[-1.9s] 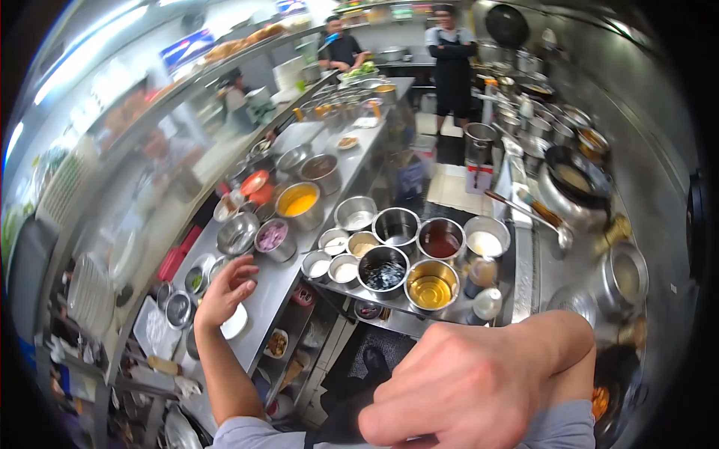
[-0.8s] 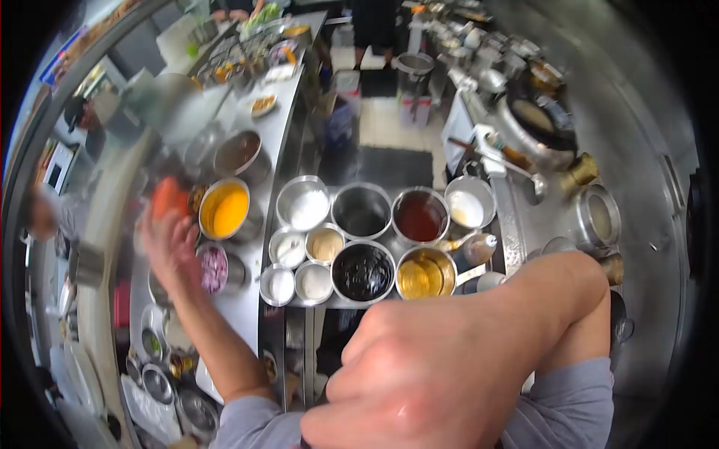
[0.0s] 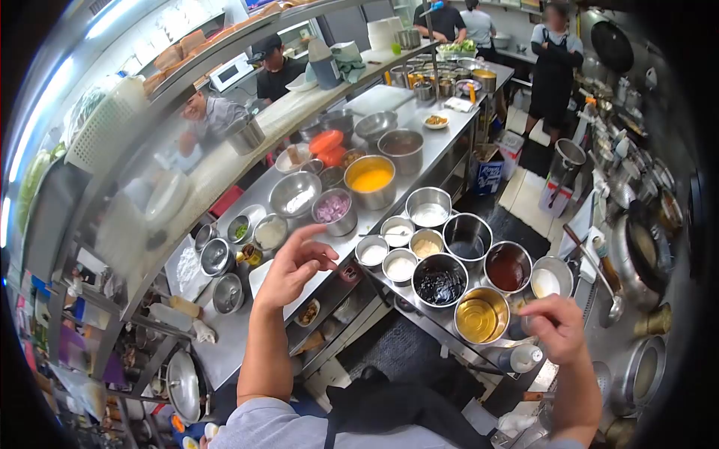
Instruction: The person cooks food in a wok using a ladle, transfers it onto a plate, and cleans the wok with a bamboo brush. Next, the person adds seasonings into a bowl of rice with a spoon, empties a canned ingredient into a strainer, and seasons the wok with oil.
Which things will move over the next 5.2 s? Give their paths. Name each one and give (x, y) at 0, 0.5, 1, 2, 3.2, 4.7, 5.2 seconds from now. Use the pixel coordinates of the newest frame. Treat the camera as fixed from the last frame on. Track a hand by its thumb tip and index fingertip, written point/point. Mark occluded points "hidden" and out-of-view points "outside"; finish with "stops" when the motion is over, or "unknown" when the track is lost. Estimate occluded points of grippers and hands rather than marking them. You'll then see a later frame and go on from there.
long metal ladle with wooden handle: hidden outside outside outside outside (556, 431) (280, 322)
orange stir-fried food: outside outside outside outside outside (591, 351) (257, 286)
left hand: (319, 267)/(325, 230) (212, 206)/(207, 198) (219, 221)/(215, 210) (175, 257)/(170, 251) (327, 255)/(332, 235) (355, 384)/(360, 371) (292, 368)/(294, 354)

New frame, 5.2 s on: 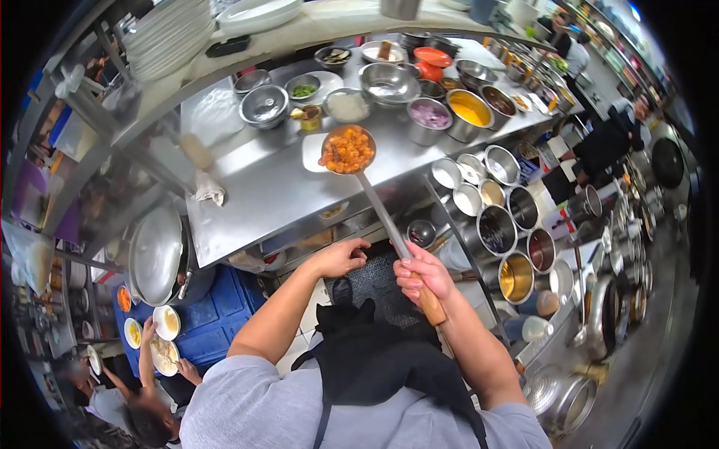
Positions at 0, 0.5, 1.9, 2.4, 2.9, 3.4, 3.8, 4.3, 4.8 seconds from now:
long metal ladle with wooden handle: (374, 202) (367, 177) (370, 174) (374, 167) (371, 162) (358, 167) (369, 170) (561, 320) outside
orange stir-fried food: (347, 150) (327, 142) (323, 151) (324, 151) (323, 150) (325, 148) (325, 148) (325, 148) hidden
left hand: (362, 262)/(365, 246) (299, 194)/(298, 184) (311, 166)/(306, 166) (312, 165)/(307, 165) (314, 165)/(307, 165) (331, 184)/(343, 186) (357, 194)/(369, 201) (638, 313)/(648, 325) unknown
right hand: (407, 257)/(394, 238) (385, 228)/(382, 195) (398, 221)/(387, 190) (390, 221)/(386, 189) (381, 222)/(381, 190) (385, 225)/(380, 192) (391, 220)/(391, 200) (526, 389)/(537, 370) outside

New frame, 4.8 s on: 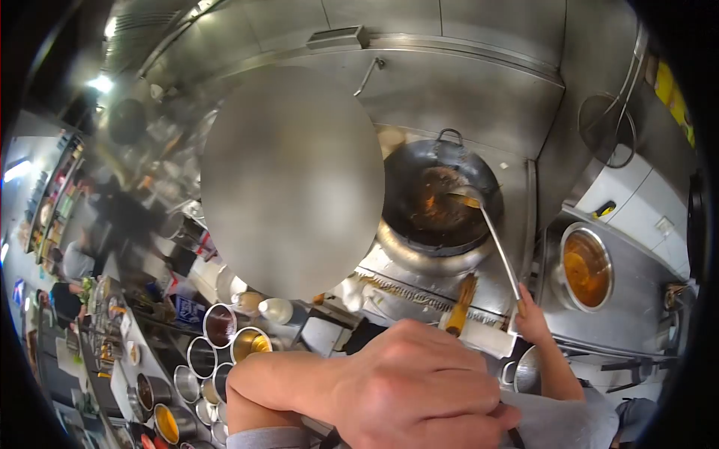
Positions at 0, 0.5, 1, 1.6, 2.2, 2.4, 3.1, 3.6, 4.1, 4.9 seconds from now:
long metal ladle with wooden handle: (494, 238) (397, 143) (382, 142) (332, 140) (326, 138) (383, 153) (477, 232) (363, 133) (319, 154) (410, 157)
perforated metal strainer with wooden handle: (335, 223) (335, 223) (335, 223) (335, 223) (335, 223) (335, 223) (335, 223) (334, 224) (335, 224) (342, 174)
left hand: (495, 432)/(438, 426) (341, 248)/(330, 249) (318, 295)/(308, 283) (307, 292)/(297, 273) (347, 284)/(354, 270) (436, 273)/(443, 263) (428, 252)/(428, 251) (313, 286)/(308, 278) (315, 288)/(316, 287) (339, 254)/(334, 247)
right hand: (522, 317)/(524, 286) (430, 168)/(418, 150) (410, 171)/(401, 153) (340, 169)/(345, 152) (349, 140)/(346, 144) (408, 161)/(401, 166) (491, 311)/(499, 280) (369, 192)/(381, 165) (321, 168)/(327, 160) (426, 171)/(431, 171)

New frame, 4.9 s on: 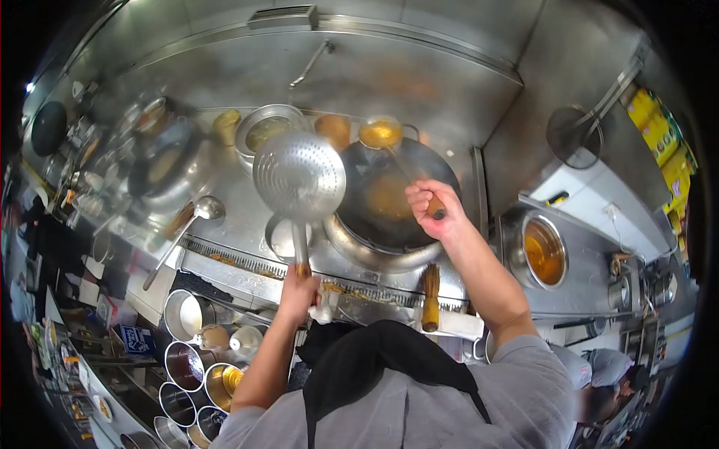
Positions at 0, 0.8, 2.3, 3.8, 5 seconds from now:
long metal ladle with wooden handle: (400, 166) (472, 213) (346, 191) (404, 196) (394, 187)
perforated metal strainer with wooden handle: (299, 177) (364, 159) (293, 234) stops
bamboo wok brush: (430, 297) (430, 297) (480, 265) (416, 213) (407, 204)
left hand: (319, 279)/(311, 271) (374, 253)/(359, 232) (273, 156)/(272, 163) (390, 183)/(384, 192) (388, 156)/(384, 166)
right hand: (421, 182)/(424, 182) (469, 271)/(473, 239) (480, 288)/(484, 268) (434, 226)/(424, 210) (427, 217)/(418, 207)

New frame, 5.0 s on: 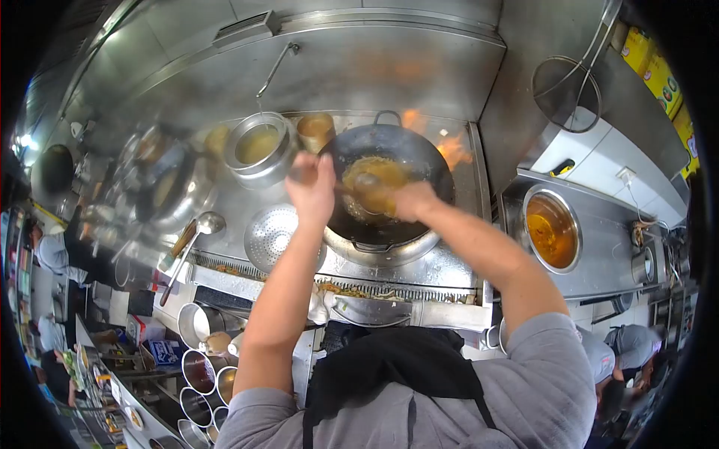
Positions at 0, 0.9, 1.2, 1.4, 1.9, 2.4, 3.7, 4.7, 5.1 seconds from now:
long metal ladle with wooden handle: (340, 187) (292, 223) (285, 216) (286, 209) (517, 191) (475, 286) (461, 271) stops
black two-handled wok: (382, 185) (382, 185) (382, 185) (382, 185) (382, 185) (382, 185) (382, 185) (368, 183) (370, 183)
bamboo wok brush: (382, 198) (394, 173) (387, 203) (405, 208) (535, 234) (506, 317) (416, 220) (411, 199) (354, 192)
white cloth: (318, 306) (318, 306) (318, 306) (318, 306) (318, 306) (318, 306) (288, 300) (304, 216) (300, 220)
left hand: (326, 157)/(324, 168) (238, 238)/(243, 245) (215, 231)/(223, 236) (213, 220)/(221, 225) (595, 198)/(598, 168) (481, 352)/(487, 350) (292, 299)/(287, 293) (312, 215)/(309, 205) (315, 215)/(302, 211)
right hand: (403, 209)/(394, 199) (420, 199)/(410, 174) (408, 225)/(396, 202) (428, 237)/(417, 210) (528, 278)/(548, 244) (509, 347)/(514, 319) (423, 214)/(416, 209) (431, 202)/(428, 192) (363, 207)/(365, 190)

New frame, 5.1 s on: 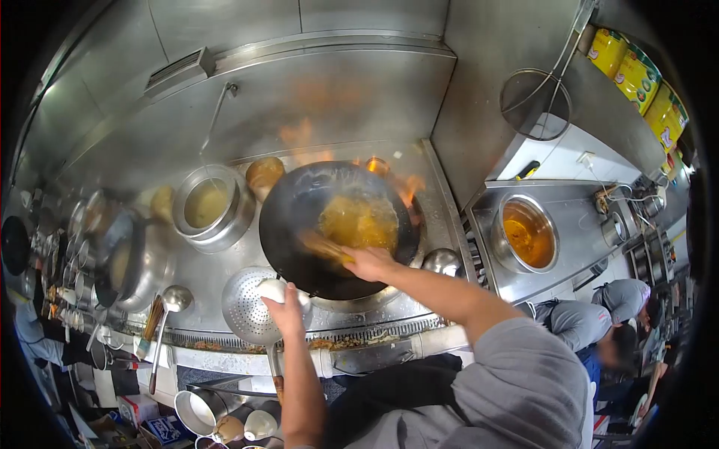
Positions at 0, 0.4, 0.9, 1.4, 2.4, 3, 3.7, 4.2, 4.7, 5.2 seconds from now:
bamboo wok brush: (331, 250) (364, 189) (388, 250) (326, 265) (354, 275) (375, 232) (357, 197) (377, 208) (382, 262) (374, 263)
white cloth: (280, 292) (284, 288) (276, 281) (270, 283) (277, 277) (277, 275) (282, 281) stops
left hand: (296, 285)/(280, 282) (294, 288)/(270, 280) (286, 287)/(267, 279) (287, 277)/(268, 275) (288, 284)/(264, 277) (288, 276)/(267, 272) (292, 285)/(278, 279) stops
right hand: (346, 265)/(341, 245) (381, 207)/(384, 198) (414, 257)/(408, 244) (349, 274)/(346, 259) (371, 277)/(364, 264) (394, 238)/(392, 228) (366, 214)/(368, 205) (396, 214)/(400, 202) (389, 262)/(387, 249) (388, 268)/(390, 255)

